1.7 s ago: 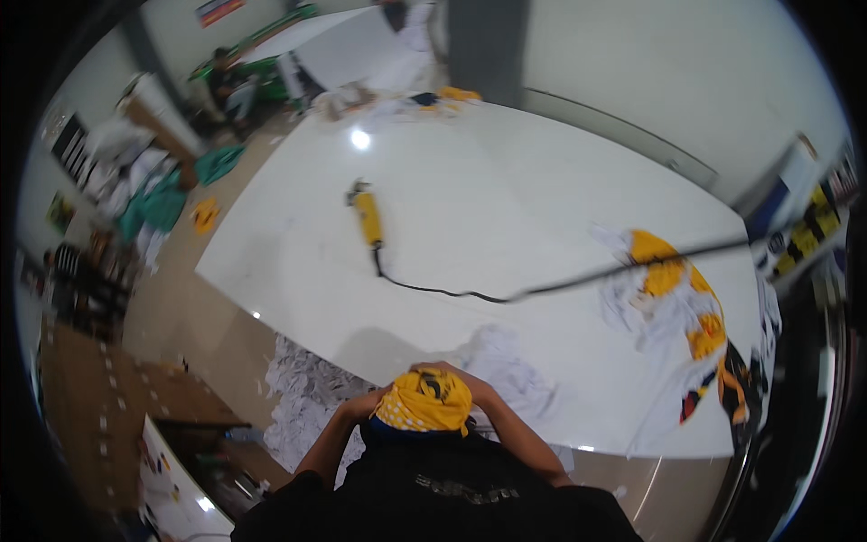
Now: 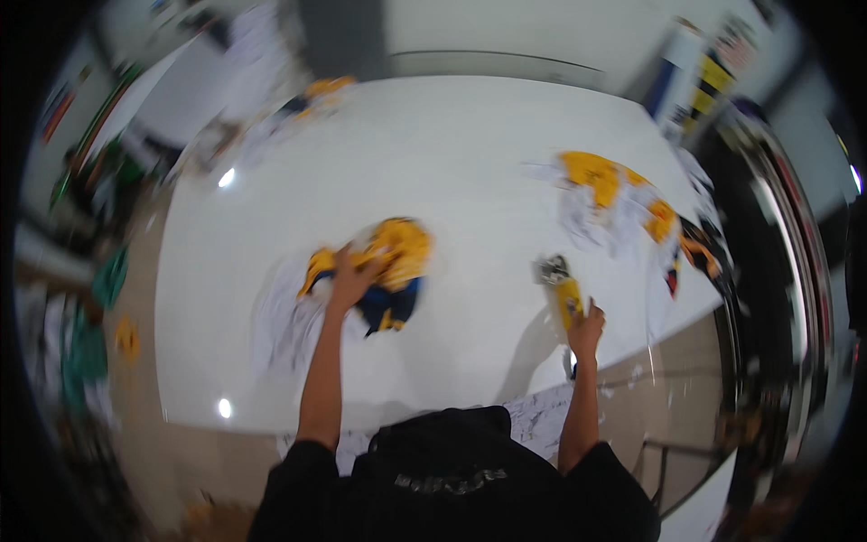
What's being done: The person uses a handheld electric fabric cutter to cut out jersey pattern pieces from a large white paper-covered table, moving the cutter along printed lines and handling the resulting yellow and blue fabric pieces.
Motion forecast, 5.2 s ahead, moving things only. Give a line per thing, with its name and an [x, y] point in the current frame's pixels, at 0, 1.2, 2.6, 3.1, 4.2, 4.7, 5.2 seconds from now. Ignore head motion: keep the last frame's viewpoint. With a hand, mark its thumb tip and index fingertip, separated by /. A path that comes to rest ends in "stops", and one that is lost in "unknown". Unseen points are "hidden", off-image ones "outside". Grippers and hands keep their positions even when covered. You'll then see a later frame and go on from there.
yellow jersey fabric with torch logo: [373, 278] [354, 213] [260, 243] [343, 262] [373, 4] [418, 172] [428, 195]
left hand: [377, 265]/[351, 245] [268, 188]/[269, 184] unknown
right hand: [578, 314]/[591, 300] [385, 108]/[390, 109] [487, 186]/[483, 177] [487, 247]/[477, 240] unknown

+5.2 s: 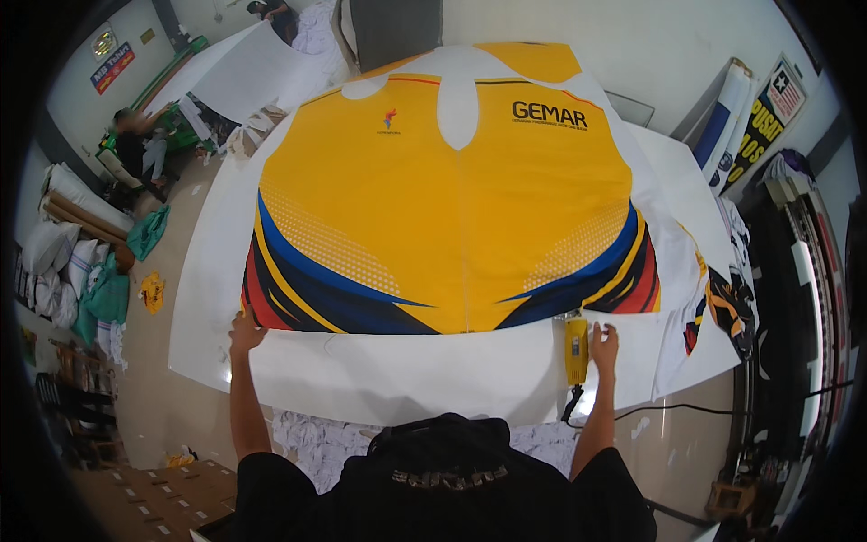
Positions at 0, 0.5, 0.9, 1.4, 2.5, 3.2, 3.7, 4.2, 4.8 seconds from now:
yellow electric fabric cutter: [576, 350] [572, 366] [567, 385] [566, 307] [560, 305] [559, 345] [511, 426] [492, 432] [490, 430]
yellow jersey fabric with torch logo: [440, 210] [435, 243] [435, 243] [423, 223] [451, 239] [433, 274] [433, 294] stops
left hand: [265, 332]/[247, 304] [348, 320]/[319, 288] [346, 334]/[315, 296] [366, 268]/[343, 234] [386, 281]/[367, 254] [366, 378]/[324, 349] [424, 393]/[405, 343] stops
right hand: [596, 324]/[606, 325] [569, 363]/[569, 370] [565, 390]/[561, 388] [563, 314]/[572, 309] [552, 325]/[565, 322] [550, 359]/[565, 357] [507, 448]/[532, 434] [486, 454]/[512, 439] [482, 451]/[508, 439]

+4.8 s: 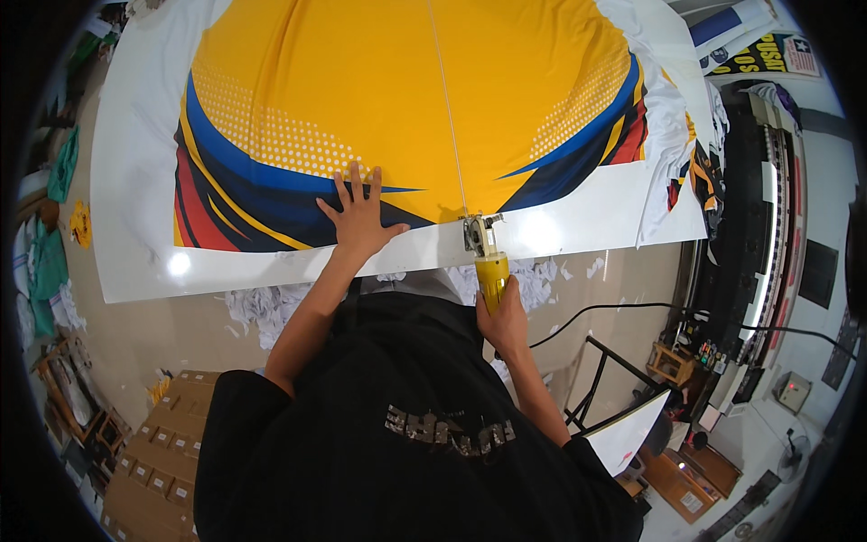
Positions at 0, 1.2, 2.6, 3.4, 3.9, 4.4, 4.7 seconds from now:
yellow electric fabric cutter: [490, 271] [483, 199] [459, 40] outside outside outside outside
yellow jersey fabric with torch logo: [400, 115] [400, 115] [400, 115] [337, 95] [327, 103] [316, 121] [295, 145]
left hand: [404, 230]/[375, 169] [406, 232]/[377, 171] [410, 239]/[381, 177] [400, 159]/[360, 108] [387, 209]/[349, 152] [365, 262]/[330, 211] [324, 282]/[296, 252]
right hand: [480, 296]/[506, 280] [477, 227]/[499, 212] [452, 62]/[477, 53] outside outside outside outside

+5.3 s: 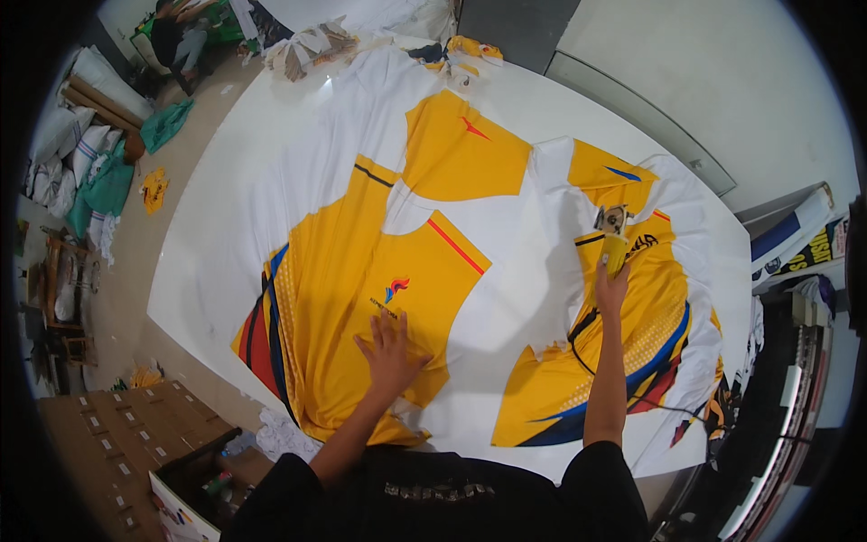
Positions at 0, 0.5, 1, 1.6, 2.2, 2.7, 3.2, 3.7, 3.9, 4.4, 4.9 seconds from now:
yellow electric fabric cutter: [614, 248] [509, 270] [536, 280] [468, 464] [454, 447] [452, 432] [447, 413] [459, 388] [469, 374] [488, 351] [528, 323]
yellow jersey fabric with torch logo: [359, 305] [348, 320] [355, 326] [356, 329] [350, 346] [349, 344] [352, 341] [354, 336] [353, 334] [352, 332] [340, 324]
left hand: [425, 361]/[400, 316] [400, 387]/[374, 339] [385, 435]/[365, 382] [384, 435]/[385, 379] [370, 443]/[377, 388] [371, 443]/[378, 388] [373, 442]/[381, 389] [371, 428]/[382, 391] [374, 430]/[383, 390] [378, 443]/[383, 392] [364, 438]/[370, 395]
right hand: [600, 262]/[617, 259] [503, 290]/[520, 275] [525, 301]/[545, 290] [454, 484]/[481, 474] [442, 466]/[471, 454] [441, 453]/[468, 440] [429, 431]/[455, 429] [440, 400]/[466, 403] [449, 386]/[478, 390] [468, 360]/[497, 367] [506, 330]/[542, 336]

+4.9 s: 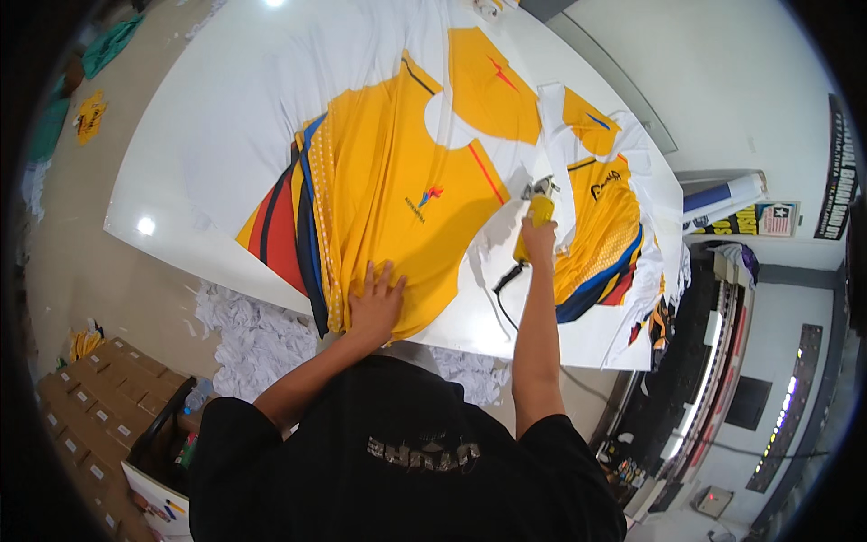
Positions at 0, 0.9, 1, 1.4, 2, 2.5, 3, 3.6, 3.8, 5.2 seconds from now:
yellow electric fabric cutter: [539, 211] [531, 174] [519, 174] [505, 208] [550, 247] [511, 287] [502, 263] [485, 203] [481, 191] [449, 129]
yellow jersey fabric with torch logo: [373, 203] [324, 200] [322, 205] [333, 195] [332, 205] [333, 212] [334, 218] [334, 219] [335, 218] hidden
left hand: [394, 332]/[403, 279] [235, 181]/[205, 180] [220, 185]/[193, 185] [364, 210]/[333, 181] [398, 287]/[354, 236] [400, 290]/[359, 237] stops
right hand: [524, 216]/[547, 225] [526, 186]/[535, 179] [515, 186]/[520, 179] [507, 219]/[503, 214] [547, 267]/[559, 247] [512, 308]/[525, 288] [502, 285]/[516, 265] [485, 227]/[499, 210] [483, 216]/[496, 197] [451, 150]/[467, 133]

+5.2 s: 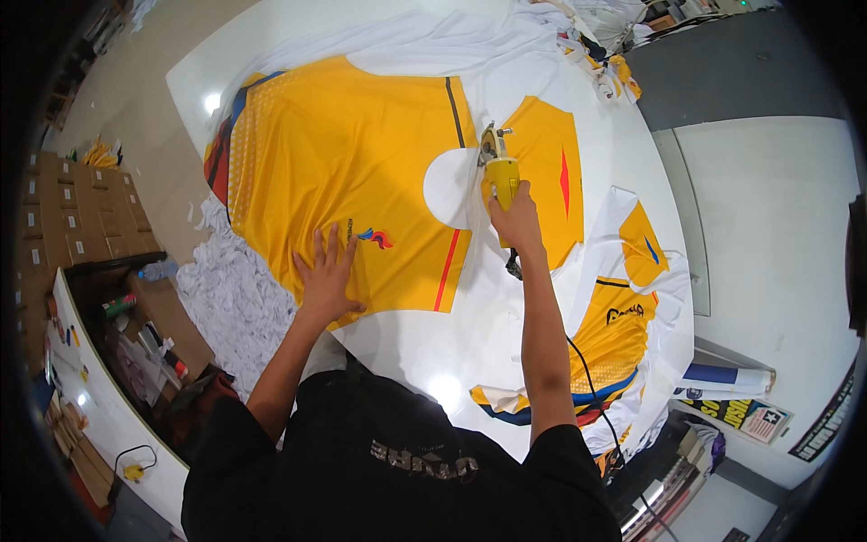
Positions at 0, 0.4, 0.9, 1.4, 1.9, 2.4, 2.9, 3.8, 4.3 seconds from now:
yellow electric fabric cutter: [501, 176] [498, 150] [491, 117] [474, 65] [525, 74] [617, 298] [586, 331] [472, 296] [434, 330]
yellow jersey fabric with torch logo: hidden [340, 184] [340, 179] [342, 189] [335, 204] [340, 149] [501, 116] [460, 135] [444, 164]
right hand: [491, 197]/[516, 190] [491, 174]/[513, 168] [486, 139]/[506, 132] [468, 84]/[490, 78] [515, 82]/[532, 83] [612, 299]/[619, 301] [579, 336]/[587, 334] [458, 303]/[468, 303] [416, 339]/[432, 337]

